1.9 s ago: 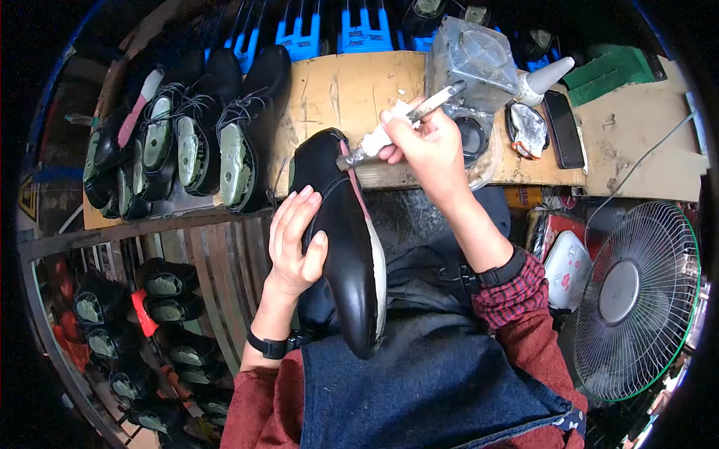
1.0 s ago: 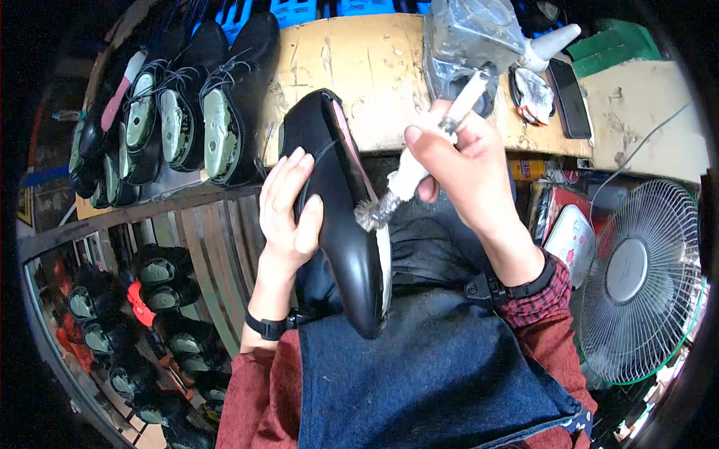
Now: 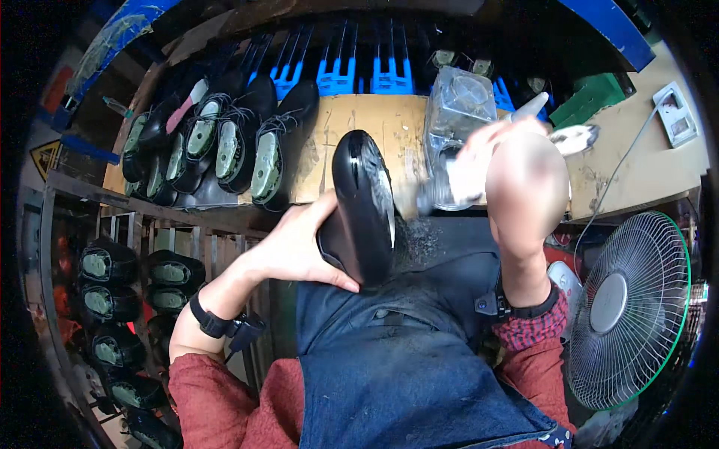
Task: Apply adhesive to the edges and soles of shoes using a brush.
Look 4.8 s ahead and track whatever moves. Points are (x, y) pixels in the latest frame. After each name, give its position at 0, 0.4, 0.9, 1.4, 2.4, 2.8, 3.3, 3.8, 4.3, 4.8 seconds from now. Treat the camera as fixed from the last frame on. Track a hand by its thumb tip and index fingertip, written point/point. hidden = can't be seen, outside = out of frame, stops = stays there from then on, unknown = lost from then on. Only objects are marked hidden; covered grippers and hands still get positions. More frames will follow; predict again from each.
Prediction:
glue brush with white-wrapped handle: (483, 174) (454, 161) (495, 163) (483, 189) (422, 225) (402, 214) (394, 228) (421, 199) (395, 199) (399, 196)
black leather shoe: (359, 211) (364, 225) (359, 231) (362, 215) (360, 214) (352, 215) (318, 260) (322, 231) (317, 250) (349, 211)
left hand: (352, 289)/(357, 197) (356, 286)/(367, 205) (326, 189)/(360, 206) (339, 239)/(354, 230) (340, 233)/(358, 225) (328, 219)/(357, 217) (291, 215)/(334, 219) (298, 210)/(356, 220) (290, 215)/(330, 211) (312, 207)/(351, 205)
right hand: (490, 147)/(492, 143) (433, 154)/(447, 142) (481, 155)/(486, 156) (471, 180)/(473, 177) (395, 235)/(407, 234) (380, 225)/(392, 211) (415, 255)/(401, 232) (404, 212)/(397, 205) (394, 244)/(395, 206) (384, 196)/(395, 195)

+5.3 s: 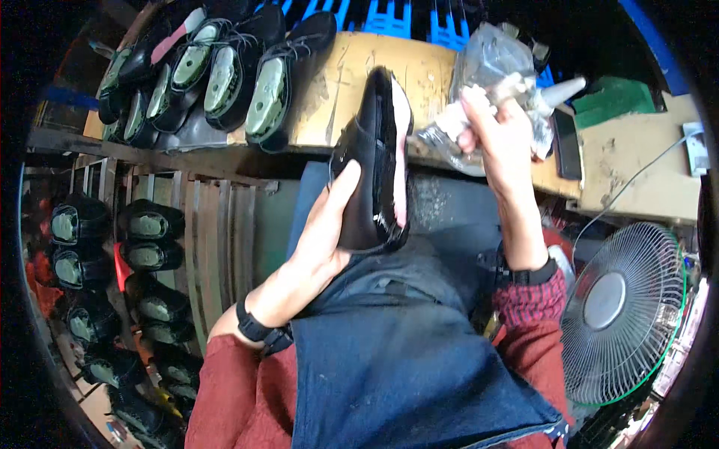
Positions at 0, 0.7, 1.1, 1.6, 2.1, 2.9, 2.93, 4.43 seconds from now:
glue brush with white-wrapped handle: (472, 108) (533, 165) (546, 152) (507, 129) (509, 129) (419, 125) (415, 119) (415, 111)
black leather shoe: (373, 163) (390, 95) outside outside stops
black leather shoe: (283, 84) (283, 84) (283, 84) (301, 70) (331, 33) (352, 184) (352, 184) (361, 190)
left hand: (352, 158)/(388, 159) (361, 128)/(346, 113) (418, 15)/outside (315, 84)/(297, 39) (319, 62)/outside (335, 222)/(319, 166) (334, 223)/(319, 167) (335, 193)/(321, 151)
right hand: (447, 101)/(450, 107) (532, 159)/(527, 160) (541, 143)/(536, 145) (504, 136)/(506, 118) (503, 134)/(511, 120) (414, 101)/(419, 107) (416, 100)/(420, 107) (418, 85)/(423, 96)

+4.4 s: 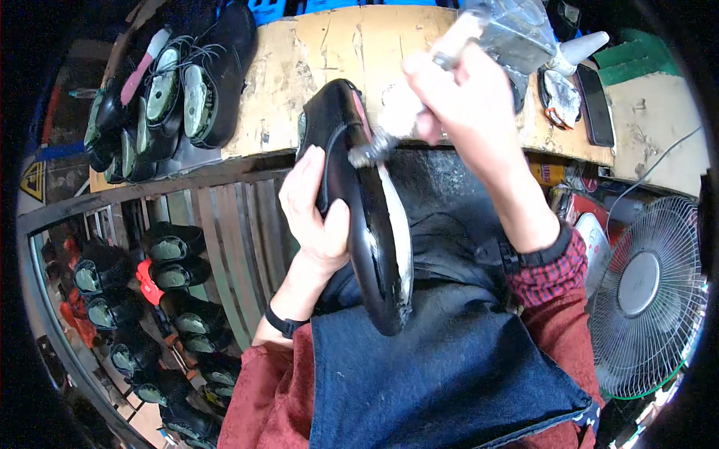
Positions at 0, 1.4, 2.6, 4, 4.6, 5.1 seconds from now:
glue brush with white-wrapped handle: (410, 99) (550, 154) (410, 96) (354, 257) (401, 222) (446, 97)
black leather shoe: (362, 202) (366, 202) (374, 164) (367, 98) (313, 244) (355, 184)
left hand: (340, 198)/(314, 157) (368, 268)/(398, 183) (341, 179)/(379, 174) (305, 175)/(347, 161) (291, 175)/(332, 163) (309, 170)/(368, 170)
right hand: (407, 66)/(418, 76) (520, 146)/(565, 112) (396, 83)/(412, 75) (380, 309)/(374, 249) (413, 248)/(415, 184) (426, 133)/(416, 91)

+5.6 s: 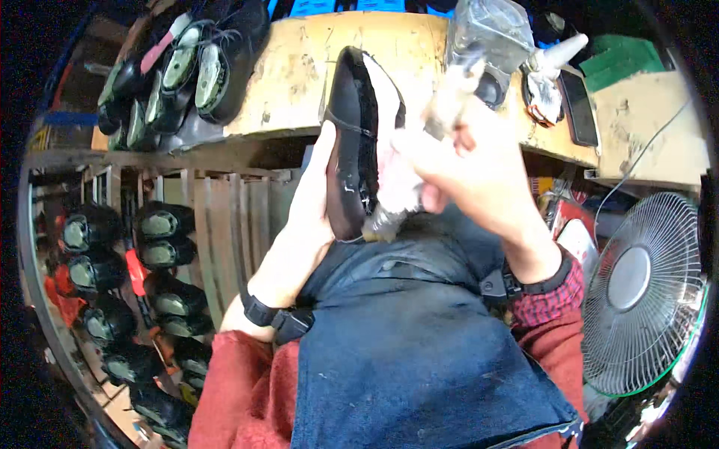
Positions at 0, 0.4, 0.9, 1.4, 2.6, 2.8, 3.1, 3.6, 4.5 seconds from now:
glue brush with white-wrapped handle: (421, 152) (464, 50) (469, 67) (447, 145) (456, 210) (466, 190) (469, 128) (531, 97) (536, 94)
black leather shoe: (359, 146) (360, 149) (356, 145) (341, 130) (342, 112) (346, 91) (346, 72) (337, 30) outside
left hand: (327, 127)/(378, 132) (338, 152)/(351, 141) (344, 172)/(333, 142) (326, 149)/(318, 127) (319, 104)/(336, 93) (303, 71)/(347, 67) (310, 48)/(349, 42) (334, 46)/(308, 26) (303, 8)/outside
right hand: (399, 109)/(410, 100) (468, 34)/(464, 37) (459, 51)/(463, 53) (442, 146)/(442, 137) (422, 216)/(445, 193) (441, 202)/(451, 179) (451, 134)/(456, 102) (524, 86)/(527, 86) (535, 90)/(538, 85)

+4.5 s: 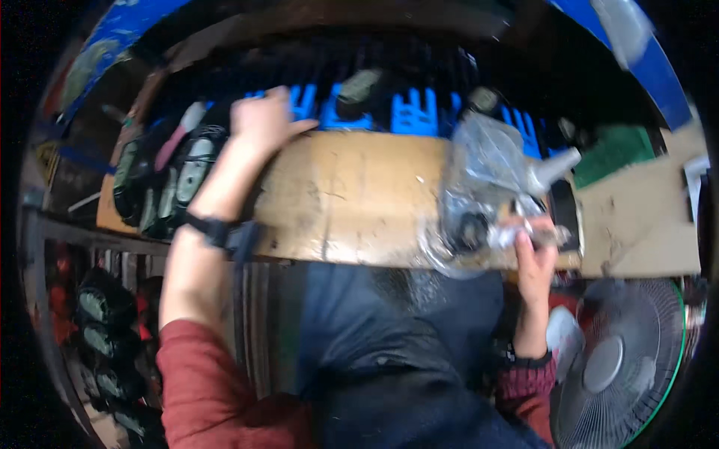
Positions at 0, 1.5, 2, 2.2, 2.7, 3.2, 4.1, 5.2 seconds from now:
glue brush with white-wrapped handle: (519, 235) (407, 215) (379, 193) (381, 215) (418, 341) (441, 376) (443, 311) (392, 189)
black leather shoe: (245, 168) (336, 296) (336, 302) (338, 305) (343, 302) (339, 278) (352, 289) (353, 278)
left hand: (311, 123)/(278, 104) (311, 294)/(315, 291) (312, 306)/(313, 274) (314, 305)/(315, 278) (327, 288)/(323, 287) (332, 301)/(322, 240) (336, 331)/(359, 274) (340, 312)/(340, 285)
right hand: (518, 231)/(522, 224) (413, 199)/(413, 202) (375, 174)/(382, 180) (378, 195)/(385, 204) (397, 335)/(411, 326) (423, 367)/(438, 364) (432, 310)/(455, 288) (390, 171)/(399, 180)

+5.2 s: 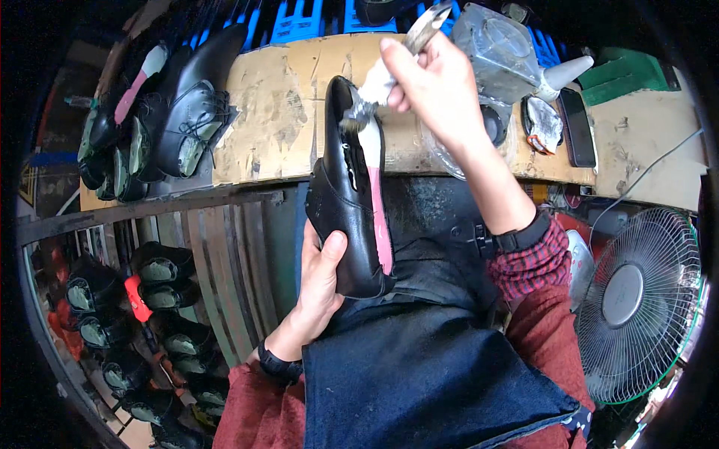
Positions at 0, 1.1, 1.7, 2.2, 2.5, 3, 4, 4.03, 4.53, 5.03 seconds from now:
glue brush with white-wrapped handle: (388, 73) (425, 223) (401, 304) (447, 178) (406, 260) (432, 291) (470, 190) (474, 212) (442, 175) (498, 158)
black leather shoe: (351, 193) (338, 194) (295, 265) (300, 216) (332, 250) (291, 257) (292, 222) (289, 223) (352, 195) (344, 187)
left hand: (339, 232)/(335, 203) (310, 205)/(340, 191) (257, 220)/(295, 202) (276, 206)/(325, 189) (286, 205)/(324, 188) (278, 216)/(300, 194) (267, 213)/(321, 195) (262, 212)/(318, 192) (319, 190)/(365, 181) (354, 232)/(314, 188)
right hand: (383, 50)/(395, 65) (395, 254)/(412, 211) (417, 344)/(402, 269) (420, 263)/(408, 197) (411, 314)/(408, 264) (445, 300)/(433, 278) (464, 248)/(456, 222) (473, 269)/(463, 237) (419, 178)/(423, 158) (503, 142)/(494, 142)

